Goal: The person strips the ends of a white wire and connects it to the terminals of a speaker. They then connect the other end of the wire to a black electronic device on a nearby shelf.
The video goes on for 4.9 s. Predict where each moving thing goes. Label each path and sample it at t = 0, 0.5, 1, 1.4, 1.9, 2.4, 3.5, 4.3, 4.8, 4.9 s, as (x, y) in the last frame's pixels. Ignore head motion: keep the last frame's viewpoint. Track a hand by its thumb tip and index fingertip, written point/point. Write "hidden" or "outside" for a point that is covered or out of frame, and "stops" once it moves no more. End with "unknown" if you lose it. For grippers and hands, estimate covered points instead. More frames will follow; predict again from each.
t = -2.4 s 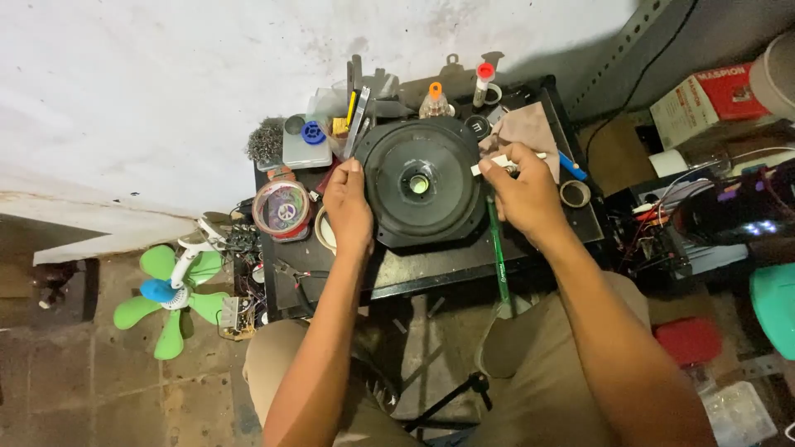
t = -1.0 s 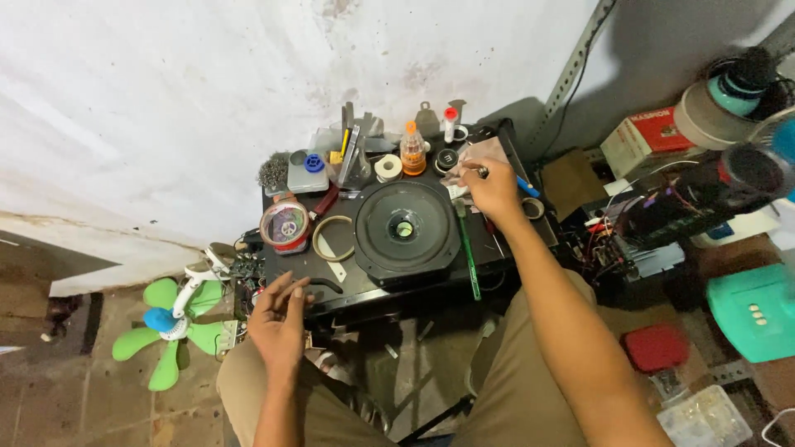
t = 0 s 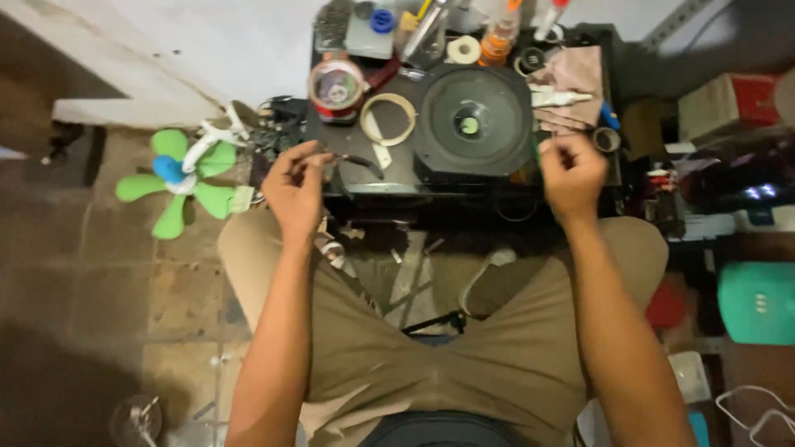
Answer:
white wire: hidden hidden (483, 250) (472, 245) (455, 198) (453, 193) (443, 237) (462, 240) (451, 243) (450, 244)
left hand: (319, 161)/(316, 146) (355, 152)/(349, 139) (372, 156)/(369, 144) (439, 252)/(446, 249) (374, 199)/(379, 220) (388, 184)/(382, 205) (443, 201)/(442, 194) (452, 218)/(450, 214) stops
right hand: (540, 152)/(541, 151) (497, 245)/(488, 231) (434, 259)/(438, 266) (430, 260)/(428, 259) (511, 216)/(499, 217) (483, 243)/(480, 210) (442, 226)/(446, 221) (461, 223)/(456, 201) (459, 226)/(453, 212) (460, 224)/(456, 213)

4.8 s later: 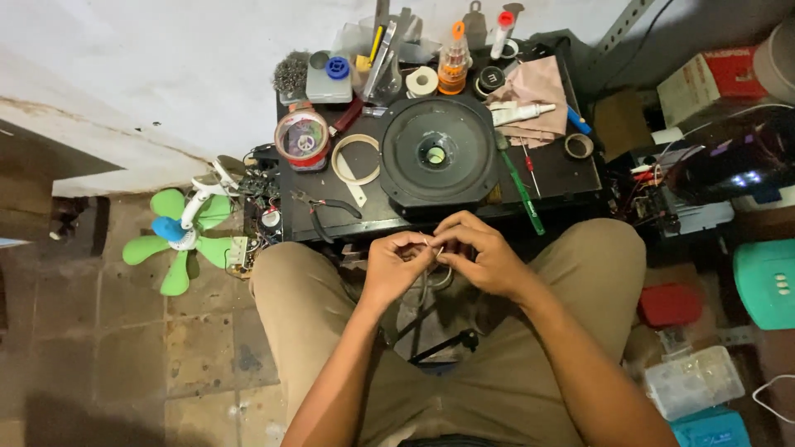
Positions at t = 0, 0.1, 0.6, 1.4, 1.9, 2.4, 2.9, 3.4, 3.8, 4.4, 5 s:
black speaker driver: (436, 154) (436, 154) (436, 154) (436, 154) (437, 153) (461, 161) (488, 190) (424, 163) (412, 162) (433, 157) (437, 181)
white wire: (435, 273) (434, 274) (439, 270) (403, 284) (401, 282) (393, 251) (379, 272) (373, 275) (388, 253) (390, 253) (402, 254)
left hand: (432, 248)/(435, 241) (433, 246)/(435, 241) (437, 251)/(436, 241) (358, 214)/(360, 198) (381, 186)/(379, 181) (428, 230)/(419, 219) (467, 276)/(463, 264) (364, 192)/(364, 191) (352, 135)/(358, 140) (408, 181)/(410, 174) (404, 235)/(417, 233)
right hand: (439, 256)/(430, 243) (440, 254)/(434, 243) (449, 239)/(443, 240) (506, 166)/(507, 161) (495, 117)/(489, 118) (521, 117)/(508, 117) (532, 117)/(518, 132) (492, 125)/(482, 137) (469, 178)/(468, 165) (473, 163)/(476, 162) (477, 160)/(472, 158)

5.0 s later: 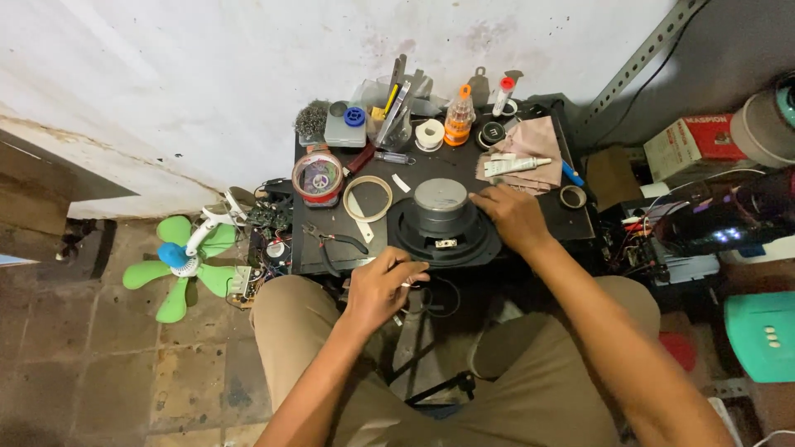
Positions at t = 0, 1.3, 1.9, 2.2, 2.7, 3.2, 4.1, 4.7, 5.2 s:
white wire: (407, 288) (409, 306) (440, 298) (443, 290) (442, 322) (451, 289) (461, 299) (464, 311) (497, 315)
left hand: (410, 270)/(423, 269) (421, 280)/(415, 277) (442, 293)/(458, 301) (450, 279)/(457, 305) (448, 297)/(457, 318) (439, 283)/(462, 281) (464, 283)/(457, 271) (443, 278)/(448, 276) (495, 341)/(501, 338)
right hand: (480, 203)/(474, 201) (472, 196)/(470, 192) (456, 293)/(450, 281) (448, 294)/(442, 274) (448, 298)/(444, 288) (456, 288)/(456, 283) (467, 273)/(466, 262) (466, 273)/(468, 263) (519, 255)/(527, 247)

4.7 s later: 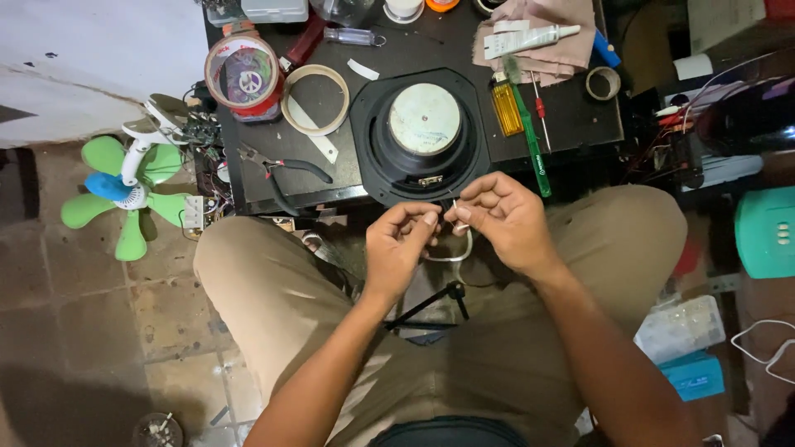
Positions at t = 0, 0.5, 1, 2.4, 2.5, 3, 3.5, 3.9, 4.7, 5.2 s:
white wire: (457, 255) (499, 261) (576, 263) (530, 265) (567, 252) (480, 251) (434, 289) (445, 266) (438, 319) (455, 339)
left hand: (429, 215)/(437, 210) (494, 288)/(501, 283) (439, 271)/(445, 293) (400, 311)/(382, 331) (343, 312)/(340, 323) (100, 372)/(123, 393) (306, 282)/(278, 259) (353, 272)/(340, 259) (381, 296)/(377, 293) (439, 312)/(429, 305)
right hand: (459, 208)/(462, 193) (532, 186)/(546, 175) unknown

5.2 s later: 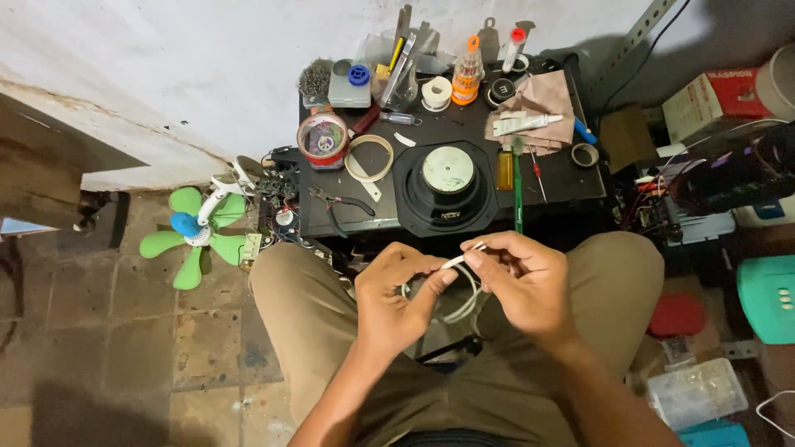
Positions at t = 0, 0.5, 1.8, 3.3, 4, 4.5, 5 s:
left hand: (452, 268)/(445, 261) (459, 274)/(461, 272) (445, 256)/(452, 259) (445, 272)/(439, 237) (426, 264)/(437, 252) (463, 259)/(468, 256) (462, 272)/(464, 276)
right hand: (467, 257)/(465, 247) (455, 278)/(454, 288) (453, 283)/(450, 288) (470, 265)/(462, 254) (494, 247)/(482, 223) (477, 270)/(469, 241) (481, 286)/(477, 258)

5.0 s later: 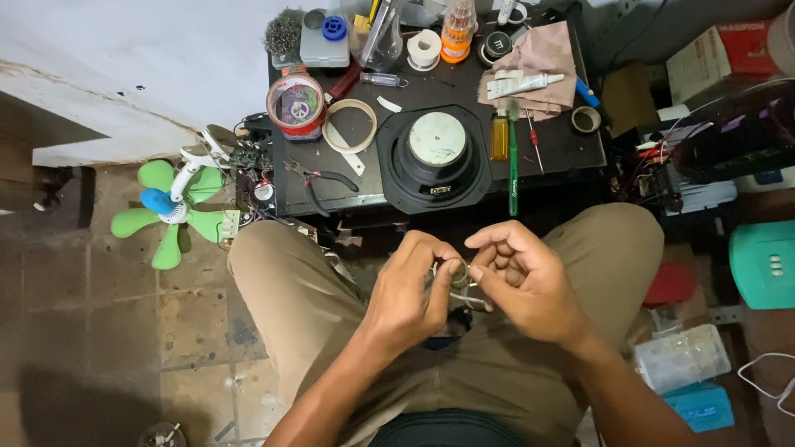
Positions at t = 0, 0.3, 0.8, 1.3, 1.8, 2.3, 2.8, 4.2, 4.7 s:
white wire: (462, 293) (467, 284) (480, 268) (468, 247) (445, 251) (441, 235) (449, 235) stops
left hand: (453, 258)/(456, 263) (459, 260)/(460, 259) (459, 256)/(463, 257) (447, 228)/(448, 229) (436, 172)/(442, 159) (440, 155)/(441, 150) (409, 143)/(414, 133) (441, 152)/(446, 153) (439, 145)/(445, 127)
right hand: (474, 271)/(470, 241) (468, 261)/(465, 258) (463, 253)/(467, 263) (459, 225)/(458, 231) (449, 173)/(449, 174) (449, 156)/(448, 158) (469, 152)/(466, 153) (461, 162)/(452, 162) (471, 161)/(459, 161)

